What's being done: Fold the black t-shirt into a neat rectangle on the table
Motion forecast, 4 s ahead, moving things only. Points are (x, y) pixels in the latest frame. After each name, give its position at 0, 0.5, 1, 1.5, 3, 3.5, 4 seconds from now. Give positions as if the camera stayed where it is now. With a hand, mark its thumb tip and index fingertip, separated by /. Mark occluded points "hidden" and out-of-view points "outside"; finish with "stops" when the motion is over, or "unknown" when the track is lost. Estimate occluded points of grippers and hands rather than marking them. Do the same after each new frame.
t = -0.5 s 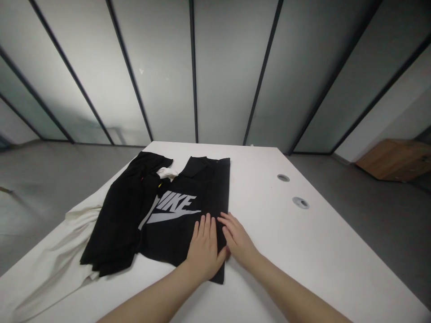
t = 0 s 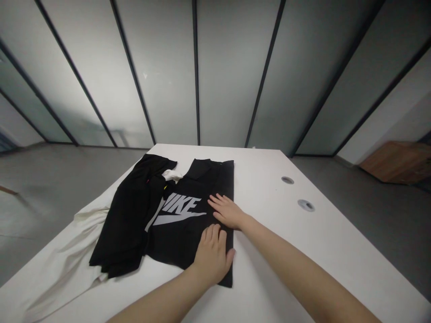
black Nike t-shirt: (202, 209) (203, 209) (225, 196) (239, 200) (236, 207) stops
left hand: (231, 249)/(225, 236) (242, 269)/(237, 235) (231, 257)/(235, 231) (218, 227)/(212, 229) (221, 236)/(214, 216) (221, 237)/(215, 217) unknown
right hand: (213, 214)/(207, 202) (216, 196)/(215, 186) (242, 190)/(246, 183) (245, 216)/(256, 205) (290, 198)/(297, 194) (241, 222)/(243, 208) (297, 202)/(300, 200)

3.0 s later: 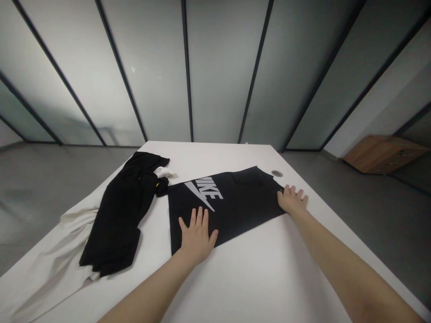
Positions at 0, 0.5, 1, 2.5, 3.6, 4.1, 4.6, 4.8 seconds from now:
black Nike t-shirt: (229, 201) (230, 201) (230, 202) (230, 201) (230, 200) (231, 199) (236, 208) (239, 210)
right hand: (279, 190)/(286, 186) (234, 215)/(236, 202) (285, 193)/(288, 191) (278, 181)/(272, 180) (276, 185)/(273, 181) (273, 191)/(272, 185) (277, 207)/(281, 196) (280, 212)/(286, 202)

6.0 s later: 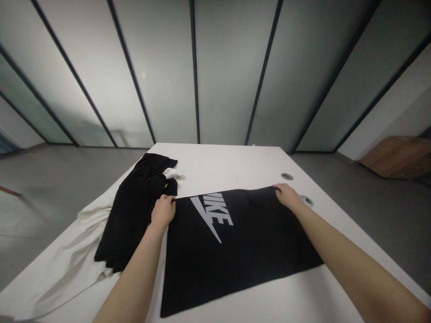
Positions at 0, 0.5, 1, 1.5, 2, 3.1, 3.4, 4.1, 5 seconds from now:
black Nike t-shirt: (244, 237) (244, 236) (244, 235) (237, 208) (239, 212) (242, 212) stops
left hand: (173, 202)/(174, 199) (176, 201)/(174, 199) (172, 200)/(173, 200) (170, 188)/(167, 193) (184, 211)/(181, 209) (183, 225)/(180, 221) (183, 222)/(178, 219) (185, 214)/(183, 211) (197, 208)/(199, 208)
right hand: (277, 191)/(270, 186) (274, 190)/(272, 187) (271, 188)/(270, 187) (277, 171)/(280, 174) (282, 188)/(288, 185) (290, 190)/(293, 185) (288, 188)/(286, 185) (251, 202)/(247, 201) (250, 201)/(248, 203)

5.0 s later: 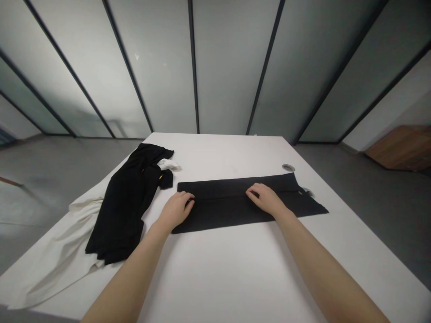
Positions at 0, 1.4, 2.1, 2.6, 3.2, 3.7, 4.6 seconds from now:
black Nike t-shirt: (241, 202) (243, 203) (253, 212) (253, 209) (253, 210) (254, 210) (250, 207)
left hand: (191, 201)/(195, 200) (178, 196)/(178, 192) (197, 205)/(201, 205) (181, 190)/(185, 185) (196, 195)/(202, 193) (218, 217)/(214, 199) (207, 210)/(198, 192)
right hand: (248, 193)/(246, 195) (257, 191)/(251, 186) (266, 190)/(260, 187) (213, 179)/(207, 181) (212, 185)/(211, 185) unknown

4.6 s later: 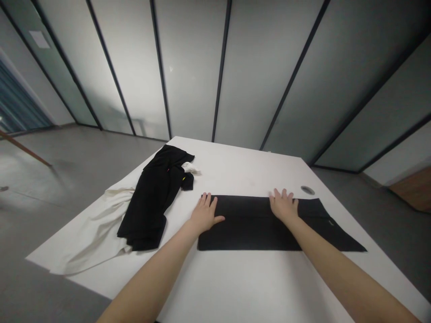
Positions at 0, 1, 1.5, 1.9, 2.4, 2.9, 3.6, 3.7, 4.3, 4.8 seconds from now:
black Nike t-shirt: (267, 223) (258, 217) (258, 218) (259, 217) (249, 222) (236, 228) stops
left hand: (224, 218)/(216, 199) (218, 208)/(214, 198) (191, 188)/(204, 187) (196, 190)/(198, 188) (222, 202)/(224, 201) (209, 193)/(215, 196) (219, 197)/(219, 200) (219, 198)/(219, 201) (220, 199)/(221, 203) (227, 216)/(229, 210)
right hand: (270, 196)/(273, 191) (283, 203)/(284, 199) (268, 194)/(257, 187) unknown

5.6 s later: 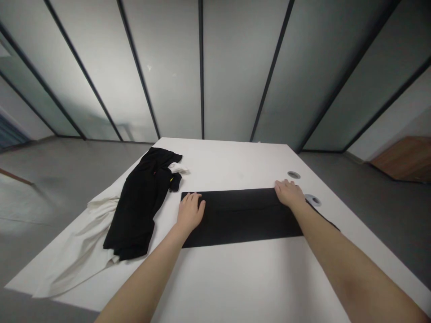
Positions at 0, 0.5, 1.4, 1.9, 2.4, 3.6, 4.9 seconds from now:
black Nike t-shirt: (249, 214) (253, 212) (253, 216) (237, 199) (229, 194) (230, 183) (231, 191)
left hand: (205, 202)/(204, 197) (202, 206)/(198, 194) (212, 213)/(209, 201) (212, 216)/(211, 211) (218, 230)/(222, 220) (223, 230)/(224, 220) (229, 238)/(235, 230)
right hand: (277, 187)/(277, 184) (221, 203)/(224, 191) (253, 214)/(259, 200) (242, 196)/(240, 185) (232, 181)/(229, 175) (224, 184)/(221, 181) (237, 236)/(232, 240)

